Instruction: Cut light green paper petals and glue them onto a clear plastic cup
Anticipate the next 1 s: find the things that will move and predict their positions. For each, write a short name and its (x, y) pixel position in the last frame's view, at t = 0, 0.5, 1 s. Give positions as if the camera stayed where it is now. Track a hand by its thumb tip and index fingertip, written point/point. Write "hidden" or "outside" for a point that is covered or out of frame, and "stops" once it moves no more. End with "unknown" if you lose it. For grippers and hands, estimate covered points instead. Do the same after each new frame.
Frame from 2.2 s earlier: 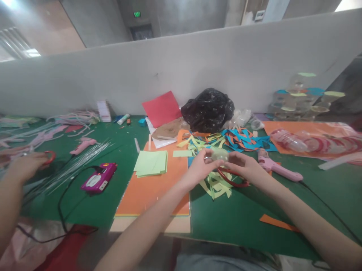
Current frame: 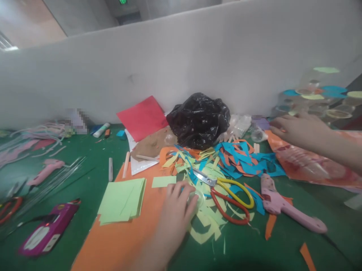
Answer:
right hand: (271, 129)/(273, 126) (264, 130)/(267, 129) (261, 129)/(267, 128)

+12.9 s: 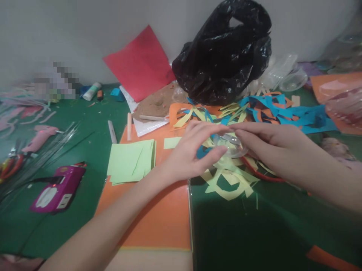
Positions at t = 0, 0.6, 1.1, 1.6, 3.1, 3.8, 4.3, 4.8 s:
clear plastic cup: (231, 144) (230, 148) (228, 147) (229, 149) (229, 149) (230, 149) (230, 149) (234, 154)
left hand: (229, 150)/(231, 133) (228, 162)/(233, 134) (225, 159)/(232, 136) (222, 158)/(232, 136) (222, 164)/(218, 153) (222, 164)/(219, 153) (223, 165)/(219, 152) (226, 169)/(222, 150)
right hand: (235, 131)/(224, 140) (236, 135)/(222, 138) (234, 136)/(221, 140) (235, 138)/(220, 140) (222, 155)/(225, 140) (223, 155)/(226, 145) (223, 156)/(226, 144) (223, 168)/(229, 138)

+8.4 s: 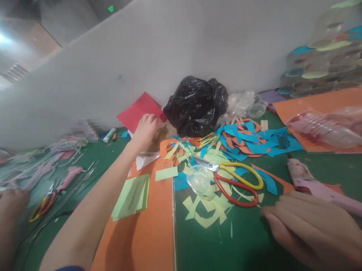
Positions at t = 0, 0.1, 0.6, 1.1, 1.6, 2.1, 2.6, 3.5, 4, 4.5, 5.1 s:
small clear plastic scoop cup: hidden hidden (158, 119) (155, 127) (158, 128) (161, 127) (161, 128) (161, 128) (163, 128) (160, 125) (157, 125)
left hand: (158, 127)/(160, 121) (159, 127)/(161, 119) (157, 115)/(158, 122) (159, 128)/(156, 127) (159, 130)/(157, 127) (165, 126)/(162, 129) (165, 128)/(162, 132) (163, 128)/(159, 131) (165, 127)/(158, 132) (161, 120)/(159, 126) (157, 124)/(154, 128)
right hand: (272, 209)/(284, 236) (270, 209)/(282, 235) (266, 207)/(282, 230) (263, 207)/(278, 229) (261, 209)/(276, 230) (261, 208)/(274, 230) (260, 208)/(272, 230) (258, 207)/(272, 229) (259, 206)/(272, 227) (259, 206)/(271, 226) (258, 208)/(269, 226)

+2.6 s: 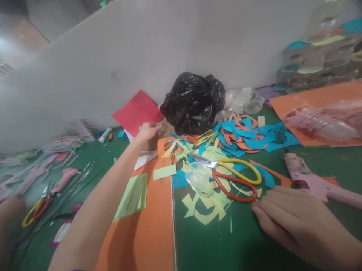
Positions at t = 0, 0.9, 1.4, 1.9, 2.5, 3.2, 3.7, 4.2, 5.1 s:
small clear plastic scoop cup: (158, 126) (158, 127) (160, 126) (157, 123) (154, 123) (181, 153) (189, 160) (188, 164) (190, 166)
left hand: (162, 127)/(159, 131) (160, 126)/(156, 130) (162, 125)/(155, 130) (158, 118)/(156, 124) (153, 122)/(150, 126) (175, 153)/(184, 159) (183, 164)/(184, 156) (183, 173)/(184, 158) (187, 178)/(189, 157)
right hand: (259, 203)/(271, 224) (257, 202)/(271, 223) (258, 201)/(271, 221) (258, 200)/(270, 220) (257, 203)/(268, 221) (257, 203)/(268, 219) (260, 202)/(264, 213) (260, 200)/(268, 215) (259, 201)/(274, 217)

